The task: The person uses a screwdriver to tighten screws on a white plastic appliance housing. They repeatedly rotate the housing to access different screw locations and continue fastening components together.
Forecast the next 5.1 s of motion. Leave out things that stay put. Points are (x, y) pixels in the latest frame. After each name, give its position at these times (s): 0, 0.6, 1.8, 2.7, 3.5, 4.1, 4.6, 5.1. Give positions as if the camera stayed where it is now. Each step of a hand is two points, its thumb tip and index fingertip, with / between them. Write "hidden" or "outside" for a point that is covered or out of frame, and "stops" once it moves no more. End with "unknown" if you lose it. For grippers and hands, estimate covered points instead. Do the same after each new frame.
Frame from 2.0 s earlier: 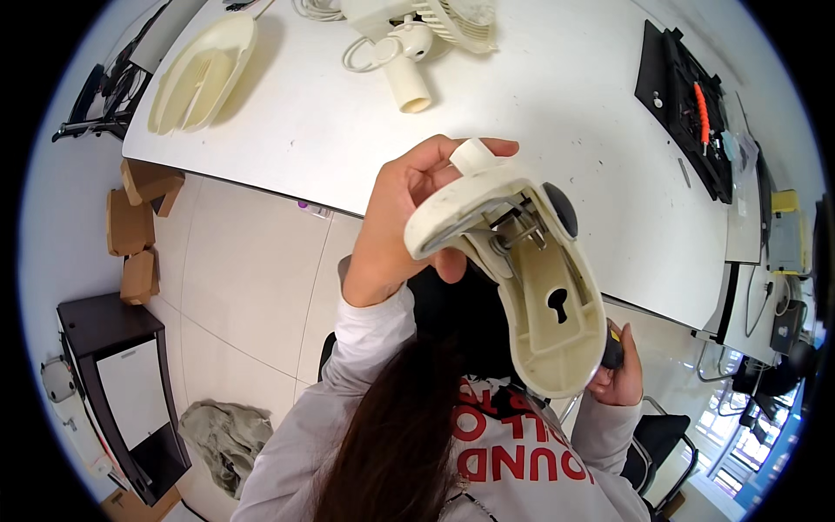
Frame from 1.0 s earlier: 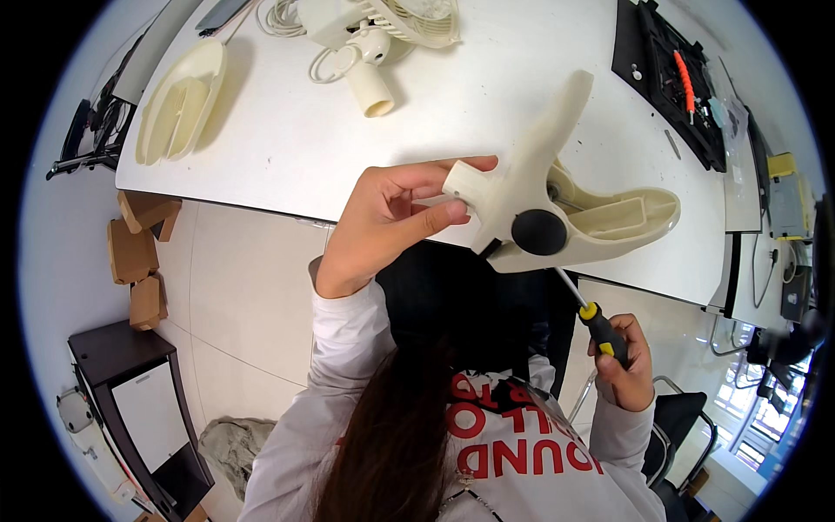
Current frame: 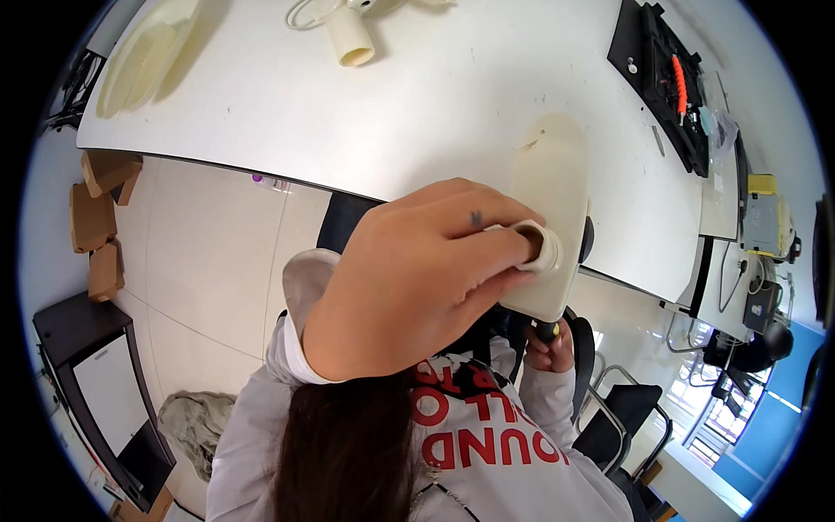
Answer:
cream plastic fan clamp base: (548, 215) (562, 217) (538, 204) (506, 171) (500, 166) (490, 159) (459, 146) (434, 152)
black and yellow screwdriver: (547, 330) hidden (545, 305) (555, 293) (551, 289) (554, 281) (546, 291) (551, 300)
left hand: (511, 273)/(512, 259) (503, 273)/(508, 259) (469, 239)/(476, 227) (431, 194)/(441, 173) (429, 184)/(436, 169) (421, 179)/(421, 165) (389, 170)/(391, 147) (366, 181)/(365, 142)
right hand: (561, 336)/(543, 308) (553, 311)/(532, 296) (571, 319)/(551, 295) (613, 315)/(576, 294) (599, 313)/(573, 295) (599, 327)/(595, 285) (577, 353)/(607, 302) (599, 358)/(612, 310)

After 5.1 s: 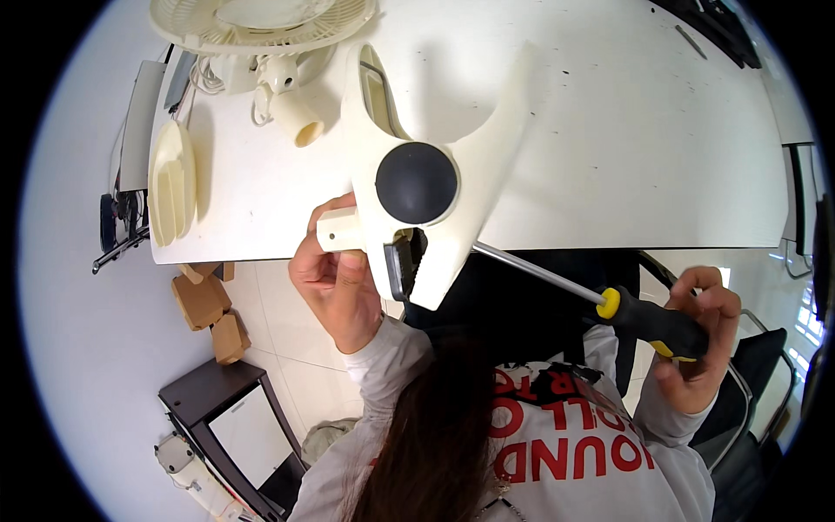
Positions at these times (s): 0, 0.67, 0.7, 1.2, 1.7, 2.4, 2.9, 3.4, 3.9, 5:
cream plastic fan clamp base: (417, 189) (412, 197) (412, 197) (413, 195) (430, 196) (377, 219) (357, 309) (339, 368) (337, 443) (324, 417)
black and yellow screwdriver: (611, 304) (632, 295) (632, 295) (635, 284) (634, 278) (598, 298) (566, 361) (577, 378) (586, 393) hidden
left hand: (354, 253)/(350, 211) (349, 264)/(347, 217) (349, 265)/(347, 217) (348, 262)/(345, 223) (356, 257)/(361, 225) (314, 281)/(330, 235) (257, 336)/(259, 310) (267, 372)/(249, 363) (264, 408)/(267, 406) (261, 381)/(234, 383)
right hand: (668, 373)/(692, 297) (692, 354)/(706, 293) (693, 353)/(705, 293) (680, 332)/(706, 298) (707, 316)/(707, 251) (658, 355)/(680, 300) (603, 386)/(595, 334) (560, 399)/(580, 355) (567, 436)/(572, 372) (566, 440)/(568, 380)

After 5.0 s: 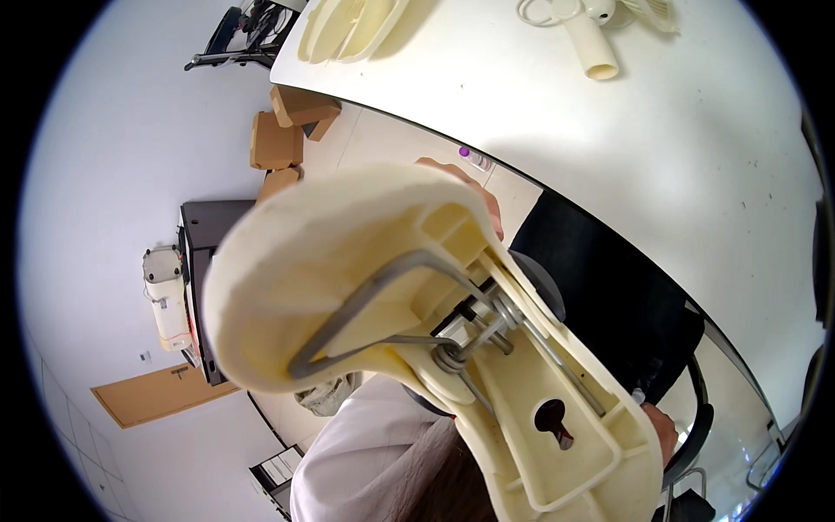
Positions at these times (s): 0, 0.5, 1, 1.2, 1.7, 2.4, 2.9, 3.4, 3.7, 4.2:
cream plastic fan clamp base: (457, 339) (484, 313) (499, 305) (516, 301) (511, 300) (630, 234) (653, 226) (673, 220) (747, 329) (738, 468)
black and yellow screwdriver: hidden hidden (606, 406) (614, 398) (616, 395) (673, 375) (682, 366) (695, 367) hidden hidden
left hand: (391, 258)/(366, 243) (410, 259)/(376, 246) (416, 259)/(384, 246) (411, 244)/(398, 216) (414, 246)/(410, 222) (509, 226)/(515, 222) (532, 225)/(539, 219) (566, 232)/(569, 229) (633, 336)/(614, 327) (669, 474)/(660, 456)
right hand: (593, 468)/(626, 418) (609, 458)/(628, 407) (617, 454)/(635, 401) (617, 453)/(638, 403) (613, 452)/(645, 406) (677, 427)/(711, 387) (698, 420)/(708, 380) (698, 415)/(721, 375) (703, 386)/(684, 358) (702, 318)/(674, 291)

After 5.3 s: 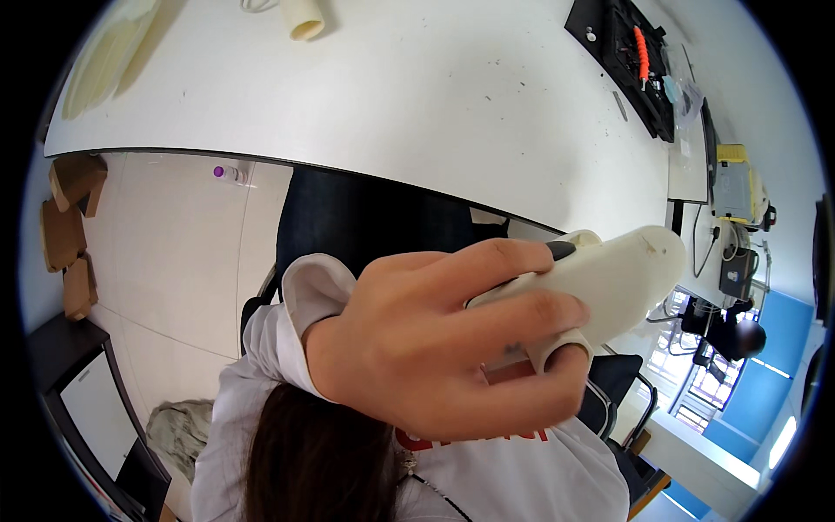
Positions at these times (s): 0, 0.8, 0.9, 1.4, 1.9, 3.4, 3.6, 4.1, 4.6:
cream plastic fan clamp base: (600, 287) (596, 272) (594, 271) (480, 91) (303, 33) (256, 60) (259, 58) (267, 58) (274, 76)
black and yellow screwdriver: hidden (434, 283) (433, 284) (511, 241) (547, 262) (601, 177) (599, 172) (603, 165) (600, 189)
left hand: (555, 347)/(538, 344) (549, 357)/(521, 357) (545, 358)/(516, 364) (392, 156)/(330, 155) (206, 125)/(241, 79) (154, 168)/(194, 140) (156, 167)/(196, 143) (173, 164)/(205, 155) (166, 185)/(199, 169)
right hand: (468, 208)/(436, 208) (450, 209)/(422, 211) (446, 207)/(419, 210) (532, 264)/(519, 234) (598, 420)/(704, 368) (688, 254)/(701, 202) (685, 246)/(695, 196) (707, 231)/(712, 185) (700, 246)/(709, 196)

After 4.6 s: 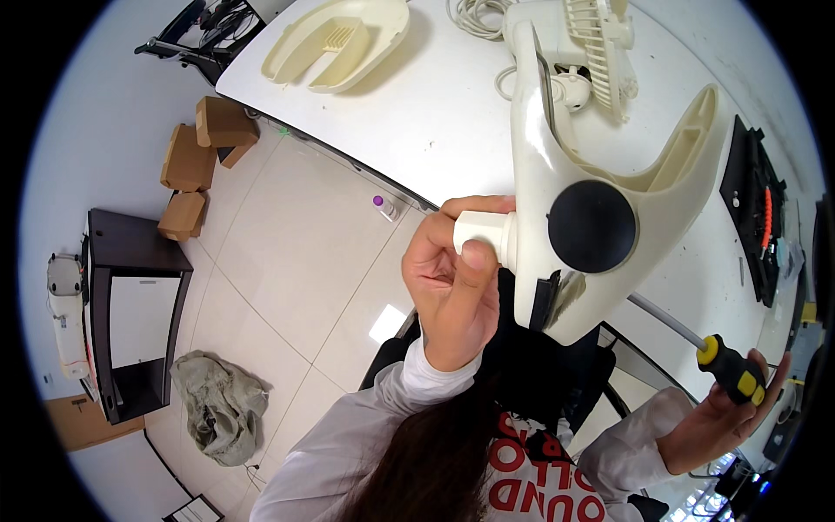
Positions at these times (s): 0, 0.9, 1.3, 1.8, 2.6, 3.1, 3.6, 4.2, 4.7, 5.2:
cream plastic fan clamp base: (591, 224) (590, 224) (593, 239) (594, 230) (584, 220) (591, 227) (599, 233) (596, 232) (627, 248) hidden
black and yellow screwdriver: (711, 351) (707, 358) (700, 369) (696, 369) (696, 374) (701, 361) (696, 360) (693, 363) (682, 358) hidden
left hand: (469, 252)/(485, 246) (471, 247)/(484, 250) (469, 258)/(484, 257) (476, 251)/(488, 254) (475, 235)/(494, 246) (476, 239)/(495, 249) (483, 251)/(494, 259) (482, 244)/(496, 254) (532, 267)/(512, 279) (749, 440)/(752, 421)
right hand: (758, 406)/(777, 367) (738, 412)/(760, 372) (751, 411)/(761, 372) (734, 400)/(752, 385) (737, 421)/(755, 406) (748, 426)/(759, 374) (744, 416)/(746, 371) (740, 422)/(751, 373) (721, 394)/(723, 353) (695, 378)/(690, 355)

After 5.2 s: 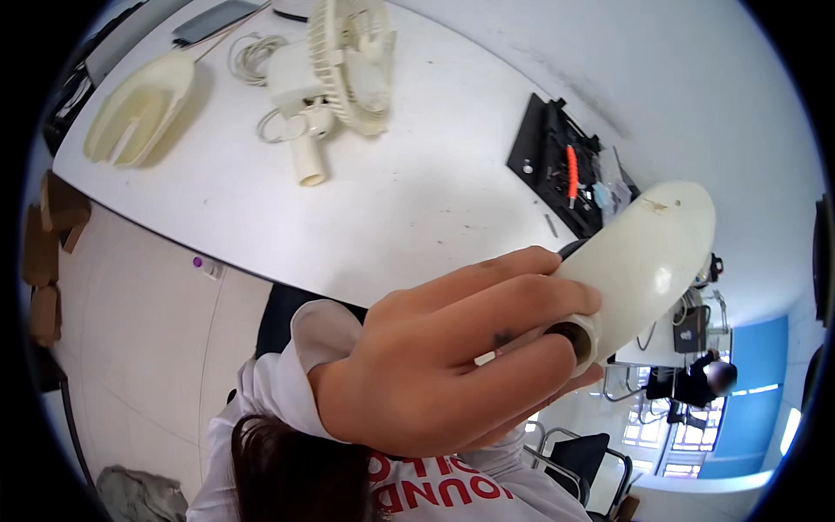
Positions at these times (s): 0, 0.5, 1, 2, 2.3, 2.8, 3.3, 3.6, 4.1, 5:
cream plastic fan clamp base: (633, 274) (645, 292) (642, 288) (490, 241) (459, 222) (375, 180) (326, 188) (329, 197) (337, 212) (347, 226)
black and yellow screwdriver: hidden hidden hidden (569, 344) (556, 343) (508, 317) (523, 336) (523, 327) (512, 310) (487, 314)
left hand: (577, 372)/(549, 358) (619, 398)/(601, 368) (621, 381)/(595, 382) (422, 295)/(407, 262) (378, 253)/(374, 229) (288, 220)/(303, 186) (237, 234)/(259, 194) (226, 252)/(260, 215) (232, 266)/(257, 239) (239, 272)/(259, 251)
right hand: (535, 334)/(521, 317) (530, 338)/(515, 319) (525, 338)/(510, 318) (589, 374)/(603, 344) (584, 379)/(599, 347) (573, 409)/(652, 392) (582, 408)/(620, 366) (607, 379)/(615, 320) (587, 329)/(573, 299) (533, 318)/(538, 296)

